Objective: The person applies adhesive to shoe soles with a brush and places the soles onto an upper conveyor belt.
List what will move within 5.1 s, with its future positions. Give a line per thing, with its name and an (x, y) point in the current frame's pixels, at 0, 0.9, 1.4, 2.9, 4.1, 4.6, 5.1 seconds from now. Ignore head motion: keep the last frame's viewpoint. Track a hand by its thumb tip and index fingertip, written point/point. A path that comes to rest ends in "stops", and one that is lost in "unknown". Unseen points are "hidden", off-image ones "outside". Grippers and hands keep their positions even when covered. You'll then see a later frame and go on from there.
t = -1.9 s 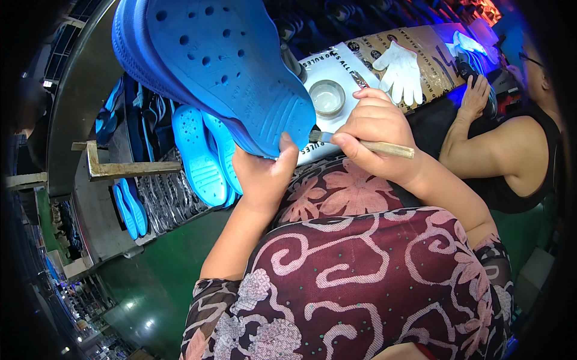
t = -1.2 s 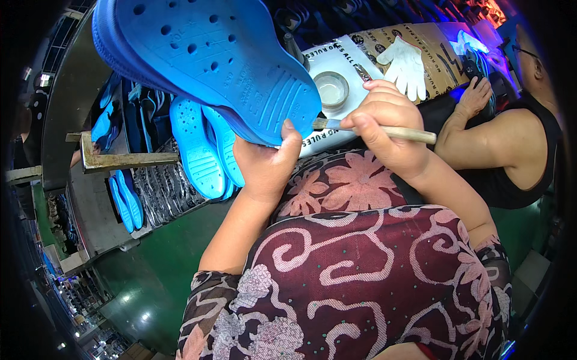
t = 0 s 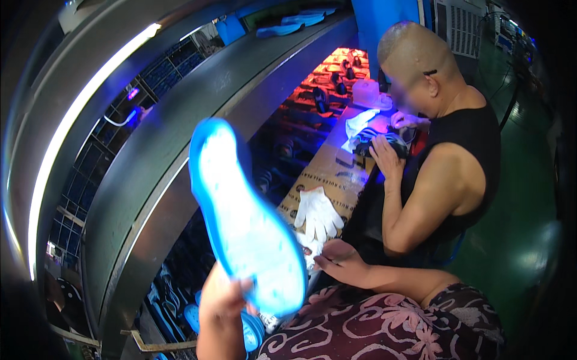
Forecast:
wooden-handled glue brush: (326, 256) (327, 262) (311, 272) (283, 306) (282, 305) (282, 307) (309, 279)
stack of blue shoe soles: (245, 220) (274, 33) stops
stack of blue shoe soles: (193, 319) (193, 319) (207, 329) (195, 310) (192, 322) (192, 318) (180, 305)
left hand: (245, 279)/(254, 244) (219, 299)/(218, 292) (232, 336)/(224, 337) (253, 316)/(237, 309) (253, 315)/(241, 312) (250, 314)/(237, 310) (224, 321)/(201, 304)
right hand: (317, 259)/(320, 265) (315, 258)/(316, 265) (298, 271)/(301, 278) (267, 308)/(275, 307) (268, 308)/(276, 308) (267, 308)/(276, 307) (288, 280)/(296, 285)

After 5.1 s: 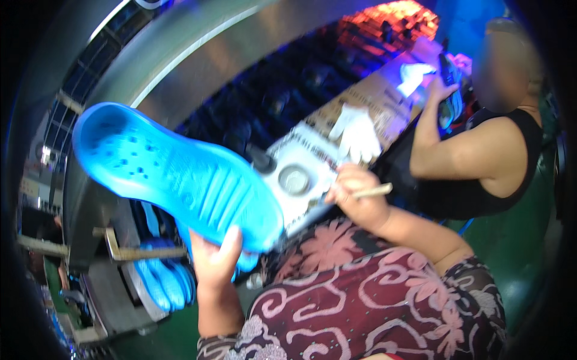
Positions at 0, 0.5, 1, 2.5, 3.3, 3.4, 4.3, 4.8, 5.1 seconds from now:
wooden-handled glue brush: (356, 194) (386, 177) (366, 183) (317, 159) (307, 205) (306, 206) (308, 210) (307, 214) (315, 209)
stack of blue shoe soles: (185, 180) outside stops
stack of blue shoe soles: (199, 248) (199, 248) (199, 248) (199, 234) (187, 194) (186, 194) (198, 188) stops
left hand: (233, 226)/(205, 196) outside (199, 223)/(185, 212) (226, 255)/(219, 244) (257, 226)/(249, 219) stops
right hand: (332, 188)/(336, 198) (374, 166)/(371, 177) (356, 174)/(350, 187) (303, 155)/(306, 162) (285, 206)/(291, 207) (284, 207)/(290, 207) (285, 210)/(297, 209) (283, 216)/(293, 215) (288, 213)/(301, 213)

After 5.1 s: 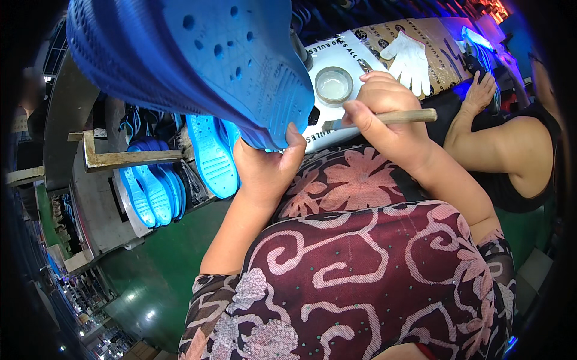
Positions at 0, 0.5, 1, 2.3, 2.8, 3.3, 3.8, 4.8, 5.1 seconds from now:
wooden-handled glue brush: (379, 120) (386, 117) (413, 104) (418, 109) (388, 104) (402, 100) (383, 111) (376, 118) (379, 122)
stack of blue shoe soles: (212, 65) (207, 60) (145, 129) hidden hidden hidden hidden hidden hidden
stack of blue shoe soles: (245, 109) (245, 109) (245, 109) (245, 109) (241, 126) (238, 105) (231, 54) (252, 56) (255, 57)
left hand: (293, 128)/(281, 111) (291, 124)/(275, 104) (276, 124)/(247, 97) (272, 99)/(264, 82) (229, 149)/(218, 145) (251, 138)/(252, 126) (292, 120)/(269, 97) (300, 124)/(281, 102) (303, 123)/(282, 100)
right hand: (343, 115)/(356, 120) (353, 103)/(365, 113) (400, 81)/(391, 99) (415, 94)/(405, 106) (376, 90)/(369, 106) (388, 87)/(380, 102) (358, 97)/(360, 111) (347, 111)/(357, 116) (348, 118)/(359, 121)

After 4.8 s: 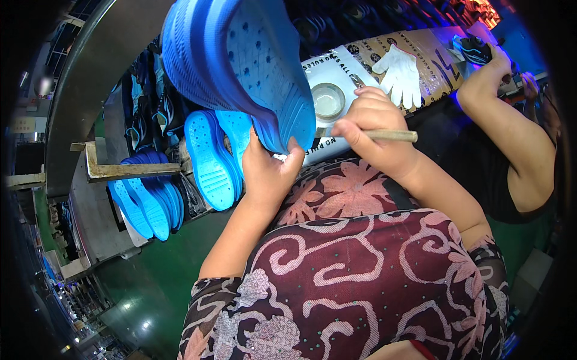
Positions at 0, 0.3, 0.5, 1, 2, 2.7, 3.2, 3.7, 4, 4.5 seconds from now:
wooden-handled glue brush: (365, 134) (367, 138) (361, 145) (368, 144) (433, 133) (410, 128) (391, 119) (392, 116) (379, 135) (373, 139)
stack of blue shoe soles: (248, 76) (250, 78) (251, 75) (252, 79) (461, 14) hidden hidden hidden hidden hidden
stack of blue shoe soles: (212, 160) (212, 160) (212, 160) (212, 160) (212, 160) (212, 160) (207, 155) (202, 121) (225, 82) (237, 73)
left hand: (294, 141)/(275, 119) (296, 139)/(277, 118) (297, 137)/(277, 117) (297, 135)/(278, 114) (465, 54)/(440, 39) (231, 114)/(219, 98) (202, 181)/(206, 176) (266, 151)/(264, 143) (287, 144)/(282, 133) (293, 147)/(289, 133)
right hand: (337, 129)/(347, 133) (338, 135)/(349, 138) (338, 136)/(346, 139) (343, 137)/(347, 141) (414, 112)/(408, 124) (406, 111)/(396, 124) (378, 107)/(372, 121) (380, 96)/(368, 117) (356, 124)/(357, 134) (349, 128)/(356, 136)

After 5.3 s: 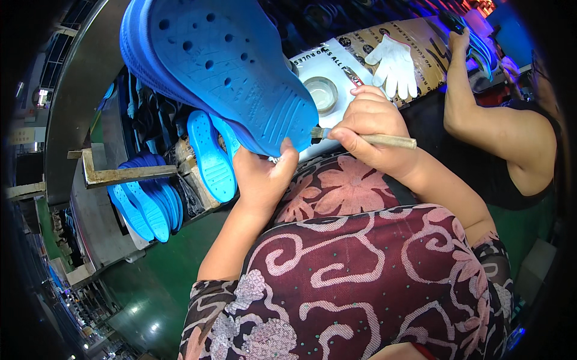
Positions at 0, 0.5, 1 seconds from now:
wooden-handled glue brush: (364, 138) (368, 143) (377, 132)
stack of blue shoe soles: (225, 76) (212, 77) (205, 83)
right hand: (339, 129)/(347, 135) (344, 135)/(350, 141) (353, 121)/(353, 131)

